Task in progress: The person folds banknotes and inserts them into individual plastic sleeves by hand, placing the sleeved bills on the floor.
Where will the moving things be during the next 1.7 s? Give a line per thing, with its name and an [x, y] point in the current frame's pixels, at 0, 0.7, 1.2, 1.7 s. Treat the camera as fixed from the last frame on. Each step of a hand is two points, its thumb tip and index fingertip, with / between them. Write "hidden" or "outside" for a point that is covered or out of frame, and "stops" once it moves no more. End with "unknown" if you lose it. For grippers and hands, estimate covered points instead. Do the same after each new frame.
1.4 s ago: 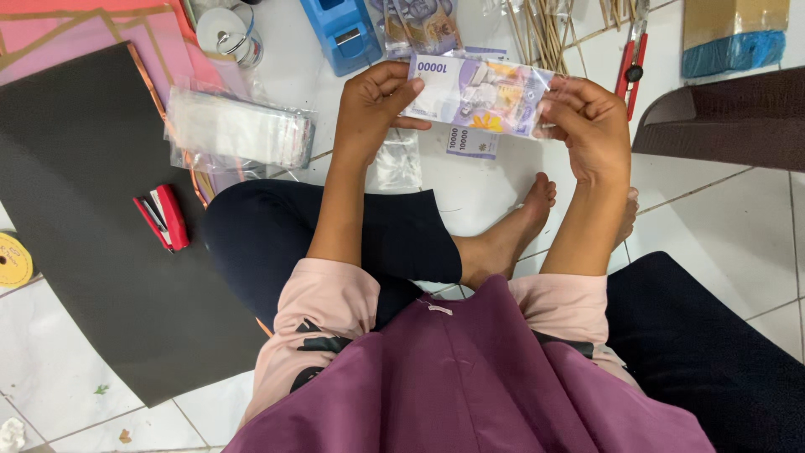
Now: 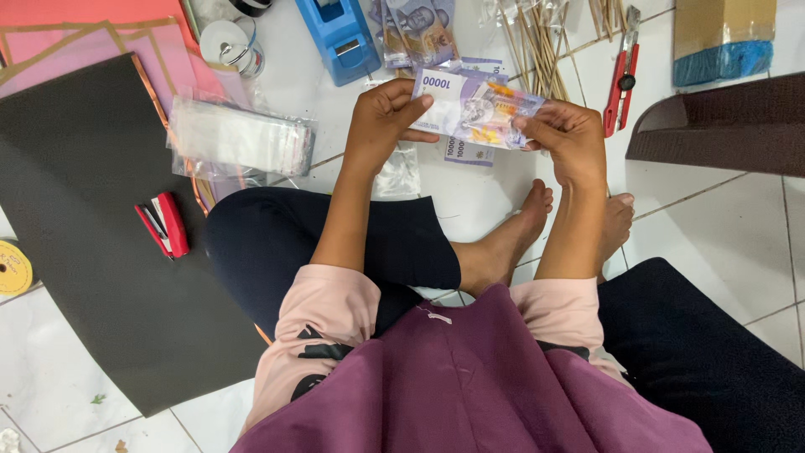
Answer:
purple 10000 banknote in clear plastic sleeve: [475, 108] [476, 98] [458, 146] [442, 160]
left hand: [431, 99]/[436, 95] [421, 90]/[426, 81] [347, 59]/[425, 82] [444, 110]/[446, 99]
right hand: [517, 120]/[525, 119] [570, 86]/[538, 88] [506, 132]/[522, 118] [482, 131]/[490, 112]

